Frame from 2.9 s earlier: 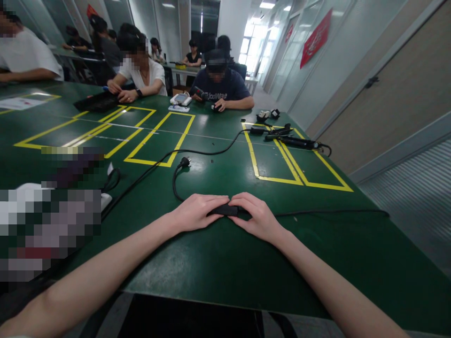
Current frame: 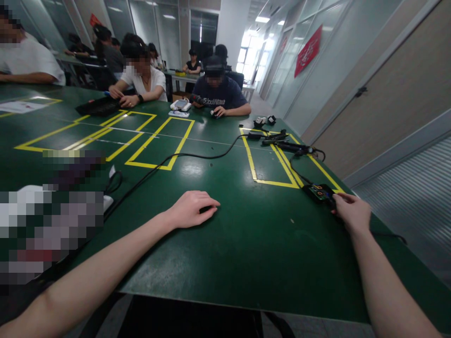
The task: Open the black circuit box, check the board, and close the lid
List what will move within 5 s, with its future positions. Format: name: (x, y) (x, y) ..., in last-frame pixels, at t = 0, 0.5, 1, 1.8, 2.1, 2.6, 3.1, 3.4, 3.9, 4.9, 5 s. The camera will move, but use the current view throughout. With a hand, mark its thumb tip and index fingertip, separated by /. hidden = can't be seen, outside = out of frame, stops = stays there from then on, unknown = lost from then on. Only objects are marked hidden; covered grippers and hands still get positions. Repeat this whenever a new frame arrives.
black plastic box lid: (323, 190) (316, 190) (308, 190) (220, 209) (223, 207) (222, 196) stops
black plastic box base: (314, 194) (318, 195) (302, 194) (220, 223) (222, 223) (222, 225) (223, 229) (226, 225) stops
green circuit board with black power cord: (319, 192) (326, 186) (305, 190) (220, 218) (223, 218) (221, 214) (222, 214) (218, 215) (221, 212) (222, 203) (223, 203)
left hand: (216, 209)/(220, 208) (216, 209)/(220, 209) (216, 209)/(219, 210) (221, 224)/(217, 215) (218, 228)/(218, 215) (219, 236)/(224, 202) (217, 239)/(223, 197) (217, 227)/(218, 202) (218, 216)/(218, 207) (208, 203)/(208, 205) (209, 203)/(209, 206)
right hand: (329, 196)/(330, 195) (326, 189)/(335, 188) (298, 195)/(301, 192) (223, 225)/(218, 214) (225, 223)/(221, 211) (225, 217)/(221, 210) (225, 219)/(222, 213) (224, 220)/(221, 211) (228, 215)/(223, 206) (239, 202)/(243, 208) (240, 202)/(244, 209)

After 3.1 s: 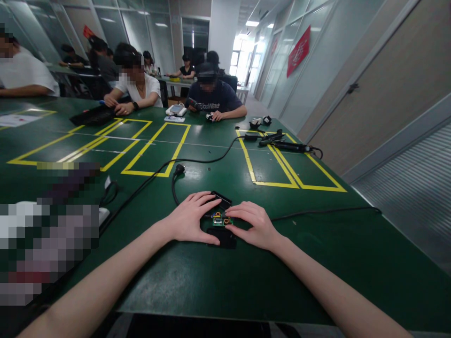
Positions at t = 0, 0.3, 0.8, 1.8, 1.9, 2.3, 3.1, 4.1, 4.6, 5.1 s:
black plastic box base: (223, 239) (226, 234) (226, 234) (226, 234) (226, 234) (226, 234) (224, 222) stops
green circuit board with black power cord: (222, 220) (219, 221) (221, 218) (222, 209) (223, 209) (224, 213) (221, 214) (222, 217) stops
left hand: (219, 246)/(222, 201) (218, 234)/(219, 207) (218, 222)/(218, 213) (208, 208)/(208, 211) (209, 209)/(209, 212) (211, 212)/(206, 220) (209, 219)/(203, 215) (213, 212)/(209, 214) (212, 213)/(216, 208) (212, 213)/(220, 193)
right hand: (226, 225)/(223, 219) (225, 226)/(221, 216) (229, 220)/(223, 211) (240, 207)/(244, 213) (241, 207)/(245, 213) (241, 209)/(249, 219) (238, 216)/(241, 219) (233, 213)/(237, 220) (235, 211)/(224, 204) (236, 209)/(229, 211)

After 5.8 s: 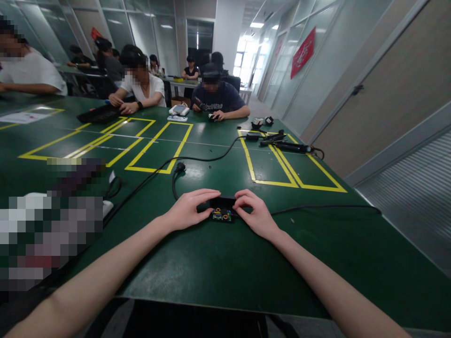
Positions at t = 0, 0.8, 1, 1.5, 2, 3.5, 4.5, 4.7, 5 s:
black plastic box lid: (223, 202) (223, 203) (223, 203) (224, 203) (223, 203) (224, 204) (226, 210) stops
left hand: (211, 209)/(222, 196) (212, 220)/(225, 194) (211, 221)/(225, 194) (211, 221)/(226, 196) (211, 220)/(226, 196) (211, 221)/(227, 197) (219, 218)/(225, 207) stops
right hand: (235, 206)/(235, 211) (235, 208)/(229, 201) (235, 208)/(229, 201) (235, 208)/(228, 202) (235, 208)/(229, 203) (233, 208)/(230, 205) (227, 221)/(224, 208) stops

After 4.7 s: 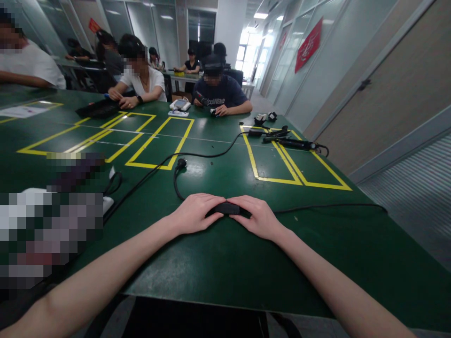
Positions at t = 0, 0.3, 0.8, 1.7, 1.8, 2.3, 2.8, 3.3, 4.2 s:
black plastic box lid: (227, 207) (226, 208) (227, 210) (225, 206) (225, 205) (225, 206) (224, 206) (230, 204) (339, 172)
black plastic box base: (227, 212) (226, 213) (227, 216) (225, 213) (225, 212) (225, 212) (224, 212) (229, 210) (339, 181)
left hand: (222, 215)/(228, 203) (221, 216)/(228, 204) (224, 217)/(230, 203) (223, 218)/(223, 199) (224, 217)/(222, 203) (225, 216)/(223, 205) (226, 215)/(221, 209) (221, 205)/(223, 192) (216, 208)/(220, 204)
right hand: (231, 213)/(225, 205) (230, 215)/(225, 206) (229, 217)/(225, 207) (231, 216)/(228, 206) (230, 217)/(228, 207) (231, 213)/(227, 210) (229, 216)/(221, 205) (232, 214)/(225, 198) (337, 170)/(338, 177)

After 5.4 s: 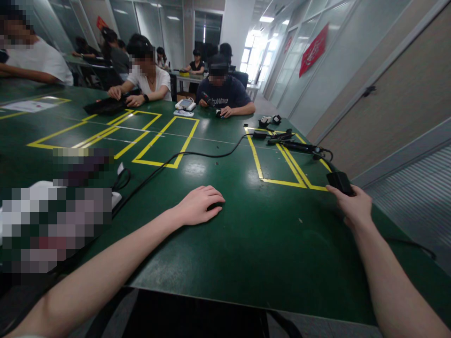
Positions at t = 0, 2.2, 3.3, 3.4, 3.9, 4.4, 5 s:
black plastic box lid: (340, 180) hidden (237, 210) (229, 223) (233, 223) (231, 217) (230, 206)
black plastic box base: (338, 187) (324, 193) (235, 230) (232, 247) (237, 241) (237, 241) (237, 235)
green circuit board with black power cord: hidden (333, 185) (237, 220) (230, 237) (233, 235) (233, 229) (228, 219)
left hand: (220, 208)/(224, 205) (220, 208)/(222, 207) (221, 202)/(217, 207) (220, 198)/(212, 207) (232, 249)/(221, 226) (226, 241)/(219, 218) (220, 235)/(227, 206)
right hand: (320, 182)/(334, 186) (330, 187)/(343, 184) (241, 227)/(241, 222) (236, 243)/(233, 236) (238, 245)/(231, 233) (248, 237)/(240, 227) (246, 226)/(253, 232)

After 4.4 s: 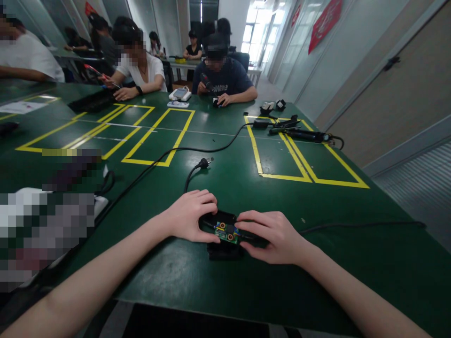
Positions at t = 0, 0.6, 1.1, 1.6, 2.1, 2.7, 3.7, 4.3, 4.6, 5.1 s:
black plastic box lid: (225, 218) (226, 206) (226, 210) (230, 206) (222, 195) stops
black plastic box base: (224, 251) (226, 242) (225, 253) (227, 256) (219, 250) (224, 230) (219, 226) (215, 220) stops
green circuit board with black power cord: (227, 232) (223, 220) (217, 227) (224, 215) (225, 209) (223, 210) (221, 210) (221, 204) (221, 205) (223, 196)
left hand: (220, 244)/(213, 219) (214, 236)/(222, 205) (215, 245)/(226, 208) (220, 246)/(234, 204) (212, 238)/(234, 203) (216, 217)/(229, 199) (206, 207)/(207, 206) (207, 202)/(207, 201) (207, 203)/(208, 201) (208, 195)/(208, 195)
right hand: (242, 240)/(233, 230) (241, 227)/(250, 232) (236, 231)/(244, 236) (236, 219)/(243, 223) (239, 209)/(238, 207) (239, 216)/(228, 206) (236, 219)/(228, 205) (224, 222)/(226, 192) (227, 219)/(225, 195) (241, 200)/(249, 204)

